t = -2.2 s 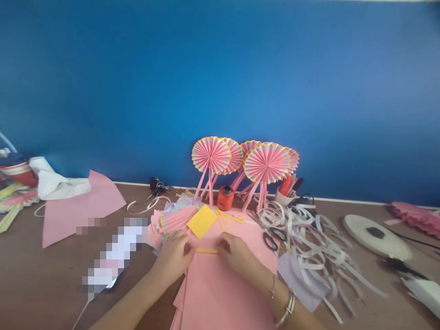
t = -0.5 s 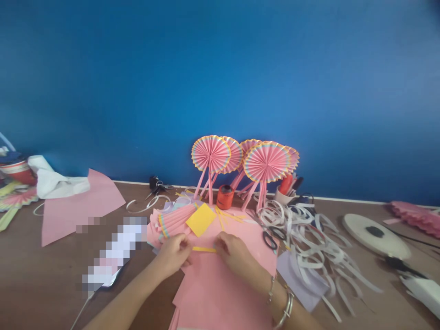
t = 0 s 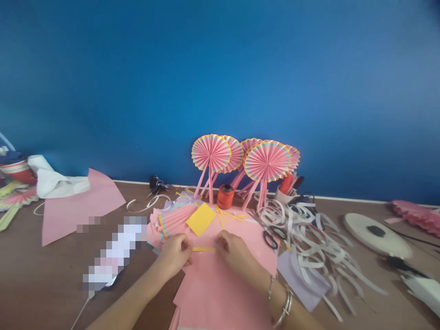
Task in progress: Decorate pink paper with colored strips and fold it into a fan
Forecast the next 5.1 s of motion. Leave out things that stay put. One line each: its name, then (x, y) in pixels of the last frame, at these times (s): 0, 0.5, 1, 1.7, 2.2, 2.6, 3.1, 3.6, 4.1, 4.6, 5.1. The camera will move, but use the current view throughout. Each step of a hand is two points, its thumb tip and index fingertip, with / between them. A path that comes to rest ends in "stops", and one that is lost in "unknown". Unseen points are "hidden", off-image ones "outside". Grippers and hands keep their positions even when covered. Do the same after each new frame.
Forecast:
yellow paper strip: (230, 215) (230, 215) (230, 215) (230, 215) (230, 215) (230, 215) (230, 215) (230, 215) (229, 214) (231, 215) (234, 230)
yellow paper square: (201, 219) (201, 219) (201, 219) (214, 224) (219, 232) (219, 232) (249, 204) (247, 201) (245, 198) stops
left hand: (188, 250)/(189, 251) (186, 250)/(188, 252) (183, 250)/(189, 252) (202, 266)/(212, 264) (201, 266)/(215, 260) (199, 268)/(214, 264) (199, 269)/(214, 265) (199, 269)/(215, 266) (200, 267)/(217, 265) (202, 261)/(213, 263) (211, 248)/(218, 234)
right hand: (223, 247)/(216, 246) (223, 248)/(216, 246) (224, 249)/(216, 246) (224, 247)/(216, 246) (238, 239)/(230, 235) (233, 237)/(229, 231) (254, 216)/(251, 215) unknown

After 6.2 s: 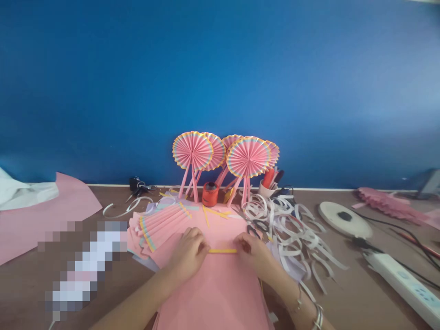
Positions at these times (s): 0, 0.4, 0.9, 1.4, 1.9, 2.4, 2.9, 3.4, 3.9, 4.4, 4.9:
yellow paper strip: (223, 251) (222, 250) (220, 247) (240, 228) (211, 251) (210, 251) (210, 251) (210, 251) (211, 251) (212, 251) (216, 252)
left hand: (207, 246)/(205, 253) (214, 248)/(212, 254) (212, 244)/(212, 250) (194, 270)/(204, 268) (197, 268)/(206, 267) (198, 269)/(207, 270) (198, 269)/(207, 269) (199, 269)/(208, 270) (202, 270)/(209, 263) stops
right hand: (241, 249)/(234, 247) (231, 247)/(223, 242) (229, 246)/(227, 252) (245, 230)/(246, 237) (221, 247)/(220, 256) (219, 247)/(218, 255) (220, 247)/(219, 256) (219, 247)/(220, 255) (219, 247)/(220, 255) (219, 248)/(220, 255) (226, 247)/(229, 256)

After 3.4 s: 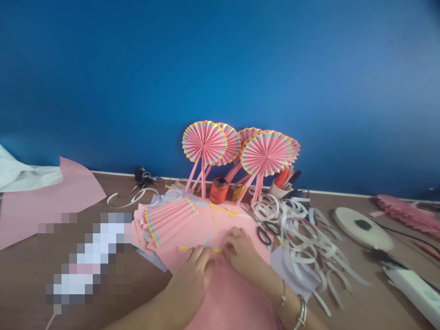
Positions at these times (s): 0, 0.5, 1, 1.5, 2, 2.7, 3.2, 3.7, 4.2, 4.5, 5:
yellow paper strip: (217, 250) (218, 250) (219, 250) (222, 251) (226, 252) (227, 253) (227, 253) (227, 253) (222, 252) stops
left hand: (206, 269)/(214, 270) (209, 269)/(215, 263) (212, 273)/(214, 265) (211, 271)/(214, 265) (210, 272)/(213, 267) (208, 269)/(212, 267) (207, 269)/(210, 267) (204, 268)/(209, 266) (193, 271)/(208, 263) (200, 272)/(211, 261) (198, 276)/(214, 268)
right hand: (227, 247)/(227, 256) (226, 247)/(227, 256) (227, 248)/(227, 256) (234, 247)/(237, 257) (244, 249)/(245, 257) (250, 250)/(250, 256) (254, 251)/(252, 248) (253, 253)/(250, 252) (247, 253)/(242, 255) (246, 236)/(239, 239) (283, 236)/(279, 239)

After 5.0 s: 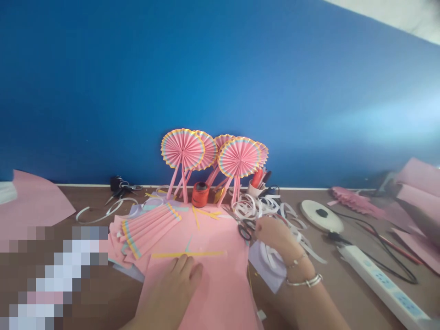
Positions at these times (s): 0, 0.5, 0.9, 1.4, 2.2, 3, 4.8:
yellow paper strip: (169, 256) (169, 256) (169, 256) (165, 262) (164, 265) stops
lavender paper piece: (269, 262) (268, 261) (252, 247) (249, 251) stops
right hand: (259, 230)/(256, 234) (263, 233)/(259, 236) (247, 235)/(244, 235) (233, 248)/(231, 251) (232, 249)/(223, 241) (231, 248)/(222, 241) (228, 250)/(228, 250)

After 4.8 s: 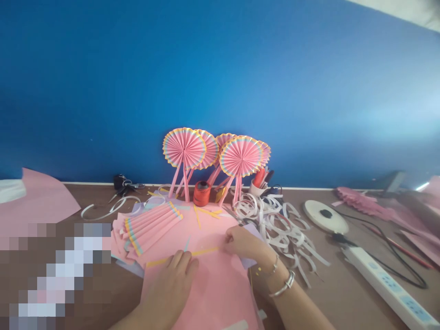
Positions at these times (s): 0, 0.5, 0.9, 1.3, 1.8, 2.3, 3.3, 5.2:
yellow paper strip: (164, 262) (161, 260) (156, 264) (155, 265) (153, 267) (154, 267) (179, 257) (182, 255)
yellow paper strip: (206, 251) (206, 247) (212, 239) (212, 239) hidden hidden (211, 249) (207, 251)
pink paper sheet: (195, 293) (197, 290) (197, 289) (197, 287) (196, 287) (197, 285) (206, 288) (203, 280)
left hand: (179, 274)/(193, 270) (189, 268)/(198, 268) (209, 245)/(215, 244) (210, 242)/(214, 247) (210, 237)/(213, 245) (208, 236)/(209, 239) (203, 298)/(210, 273) (208, 285)/(205, 280)
right hand: (229, 249)/(228, 249) (230, 244)/(226, 245) (223, 242)/(219, 244) (225, 240)/(218, 244) (222, 236)/(218, 240) (231, 239)/(223, 227) (243, 228)/(239, 232) (186, 210)/(186, 209)

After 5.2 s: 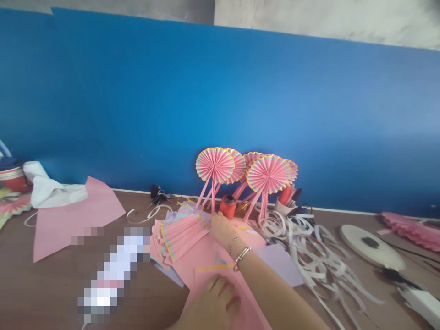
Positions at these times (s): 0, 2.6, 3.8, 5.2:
light blue paper sheet: (183, 213) (183, 213) (191, 208) (190, 202)
right hand: (213, 223)/(213, 222) (259, 224)/(251, 226) (243, 259)/(236, 259) (241, 258)/(233, 252)

